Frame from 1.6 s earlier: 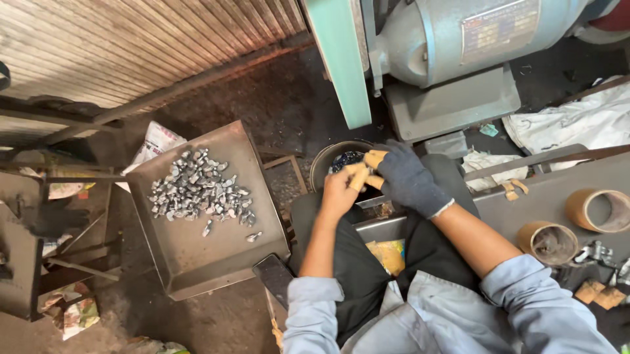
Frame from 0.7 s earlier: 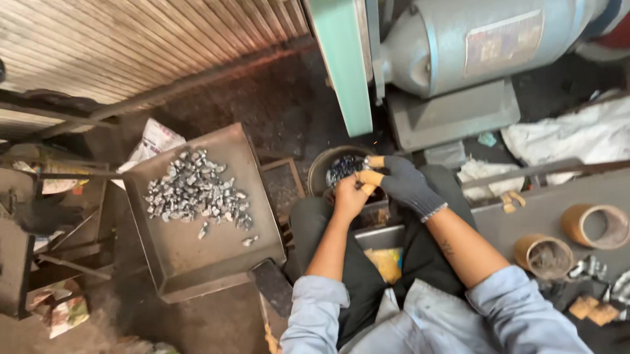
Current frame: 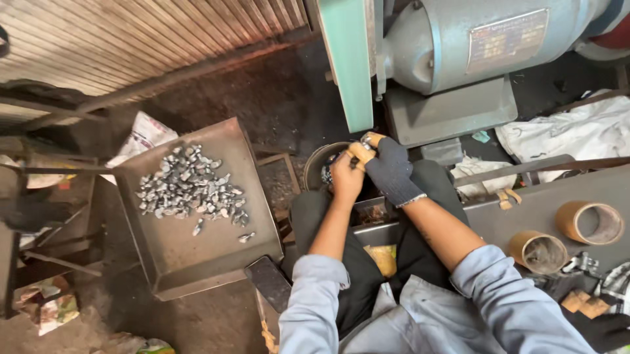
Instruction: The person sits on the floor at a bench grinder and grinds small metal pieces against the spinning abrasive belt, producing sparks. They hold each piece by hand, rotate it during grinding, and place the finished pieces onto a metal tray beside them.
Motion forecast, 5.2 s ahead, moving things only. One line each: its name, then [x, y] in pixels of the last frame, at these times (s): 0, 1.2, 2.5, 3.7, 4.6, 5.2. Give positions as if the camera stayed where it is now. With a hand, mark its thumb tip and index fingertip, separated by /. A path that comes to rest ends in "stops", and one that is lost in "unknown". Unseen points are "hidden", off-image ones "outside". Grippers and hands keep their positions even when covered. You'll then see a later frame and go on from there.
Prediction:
small silver metal piece: [246, 237] [246, 220] [377, 172] [363, 136] [350, 133] hidden
left hand: [369, 153]/[363, 145] [264, 229]/[263, 223] [367, 180]/[367, 175] [376, 151]/[376, 146] [342, 127]/[339, 119] [255, 219]/[251, 210]
right hand: [358, 148]/[362, 147] [332, 208]/[334, 183] [379, 180]/[384, 146] [364, 142]/[361, 146] [349, 152]/[341, 142] [341, 204]/[342, 180]

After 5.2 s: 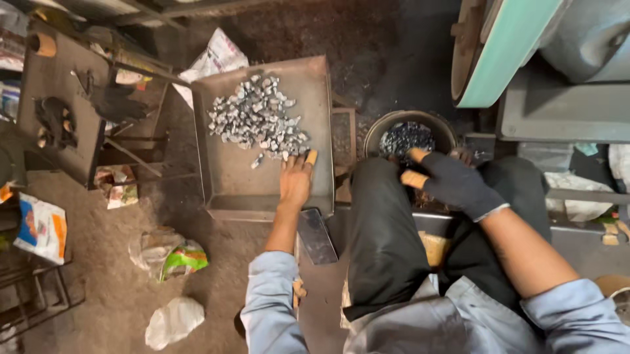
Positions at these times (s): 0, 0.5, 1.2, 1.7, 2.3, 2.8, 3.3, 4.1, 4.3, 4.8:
small silver metal piece: [301, 154] [455, 179] [472, 139] [462, 140] [460, 143] [467, 114] [456, 112] hidden hidden hidden
small silver metal piece: hidden [287, 171] [287, 171] [287, 171] [287, 171] [287, 171] [287, 171] [282, 175] [281, 176] [474, 214]
left hand: [311, 167]/[310, 158] [461, 185]/[472, 179] [445, 149]/[448, 153] [451, 142]/[445, 122] [459, 164]/[459, 153] [459, 140]/[450, 133] [438, 113]/[434, 102] [290, 174]/[279, 164] [294, 177]/[279, 166] [465, 215]/[476, 212]
right hand: [408, 180]/[415, 154] [468, 170]/[451, 169] [444, 160]/[440, 140] [457, 139]/[444, 134] [451, 151]/[447, 144] [456, 125]/[457, 125] [439, 133]/[435, 122] [412, 210]/[413, 187] [398, 224]/[399, 191] [475, 192]/[451, 191]

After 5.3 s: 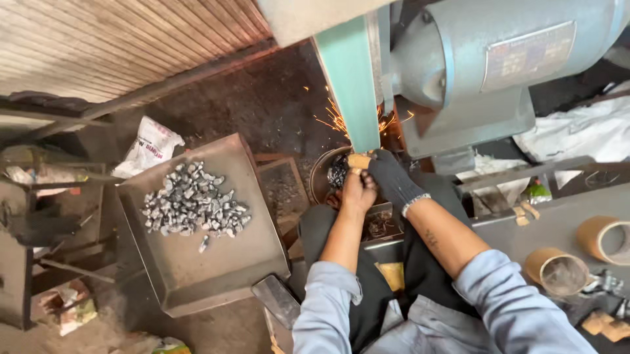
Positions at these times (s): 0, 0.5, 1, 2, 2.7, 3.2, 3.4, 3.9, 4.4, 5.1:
small silver metal piece: [366, 154] [384, 195] [344, 156] [370, 164] [331, 172] hidden hidden hidden hidden hidden
small silver metal piece: hidden hidden hidden hidden hidden hidden [346, 182] [373, 161] [374, 179] [350, 148]
left hand: [361, 160]/[362, 152] [381, 200]/[368, 182] [334, 158]/[331, 144] [370, 172]/[369, 160] [328, 174]/[311, 158] [252, 185]/[248, 169] [340, 187]/[333, 172] [373, 174]/[380, 180] [373, 187]/[377, 186] [342, 147]/[340, 136]
right hand: [354, 163]/[355, 158] [381, 184]/[378, 175] [343, 191]/[336, 169] [370, 162]/[371, 155] [355, 180]/[351, 164] [338, 220]/[337, 192] [345, 193]/[345, 173] [375, 179]/[362, 175] [370, 202]/[366, 180] [349, 158]/[342, 155]

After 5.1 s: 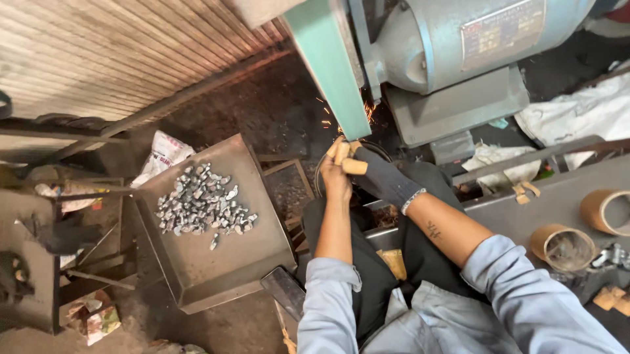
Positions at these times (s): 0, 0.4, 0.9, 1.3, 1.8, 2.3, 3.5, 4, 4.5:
small silver metal piece: [349, 145] [371, 163] [365, 142] [364, 152] [332, 155] hidden hidden hidden hidden
small silver metal piece: hidden hidden hidden hidden hidden hidden [361, 183] [346, 146] [361, 161]
left hand: [341, 144]/[340, 133] [383, 176]/[380, 168] [374, 158]/[371, 152] [362, 161]/[363, 151] [330, 161]/[313, 146] [279, 189]/[270, 178] [369, 186]/[367, 183] [340, 152]/[339, 143] [367, 178]/[354, 165]
right hand: [348, 154]/[341, 152] [372, 172]/[370, 163] [358, 151]/[362, 150] [368, 154]/[359, 154] [343, 185]/[336, 158] [338, 209]/[335, 196] [370, 192]/[369, 169] [342, 168]/[338, 161] [368, 162]/[357, 160]

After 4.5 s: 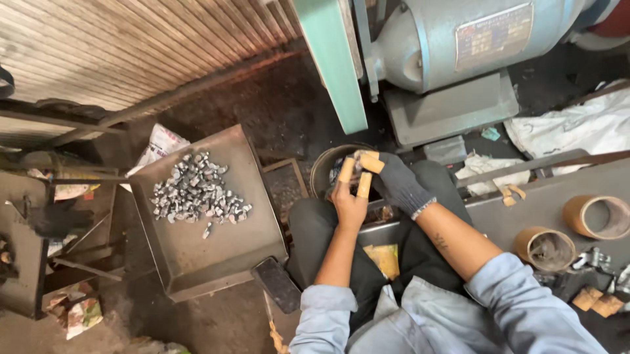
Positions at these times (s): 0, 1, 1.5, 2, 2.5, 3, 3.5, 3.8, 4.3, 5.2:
small silver metal piece: [357, 156] [358, 139] [364, 144] [345, 141] hidden hidden hidden hidden hidden hidden
small silver metal piece: hidden hidden hidden hidden hidden [372, 186] [363, 140] [360, 164] [351, 141] [359, 142]
left hand: [362, 173]/[351, 160] [371, 152]/[374, 145] [365, 159]/[365, 148] [334, 131]/[336, 125] [234, 157]/[227, 147] [381, 195]/[383, 190] [357, 144]/[361, 144] [360, 178]/[363, 179] [351, 147]/[349, 137] [373, 152]/[376, 154]
right hand: [364, 158]/[353, 156] [356, 145]/[357, 150] [361, 148]/[359, 147] [337, 168]/[332, 145] [345, 207]/[345, 181] [379, 187]/[368, 186] [347, 144]/[348, 148] [361, 182]/[359, 173] [356, 153]/[348, 151] [357, 145]/[357, 151]

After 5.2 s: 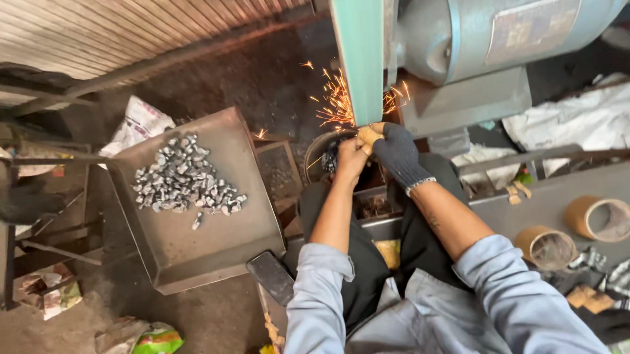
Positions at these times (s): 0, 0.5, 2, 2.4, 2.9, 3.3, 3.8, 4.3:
small silver metal piece: [197, 221] [197, 221] [381, 182] [364, 131] [383, 151] [348, 128] [375, 136] [370, 132]
left hand: [375, 141]/[377, 143] [362, 150]/[365, 138] [382, 187]/[390, 190] [353, 134]/[358, 132] [377, 173]/[366, 153] [338, 127]/[336, 115] [379, 155]/[379, 149] [372, 144]/[370, 137]
right hand: [362, 134]/[361, 141] [369, 142]/[359, 142] [385, 178]/[367, 180] [349, 138]/[352, 140] [376, 160]/[373, 149] [343, 146]/[338, 138] [372, 149]/[366, 148] [360, 140]/[366, 135]

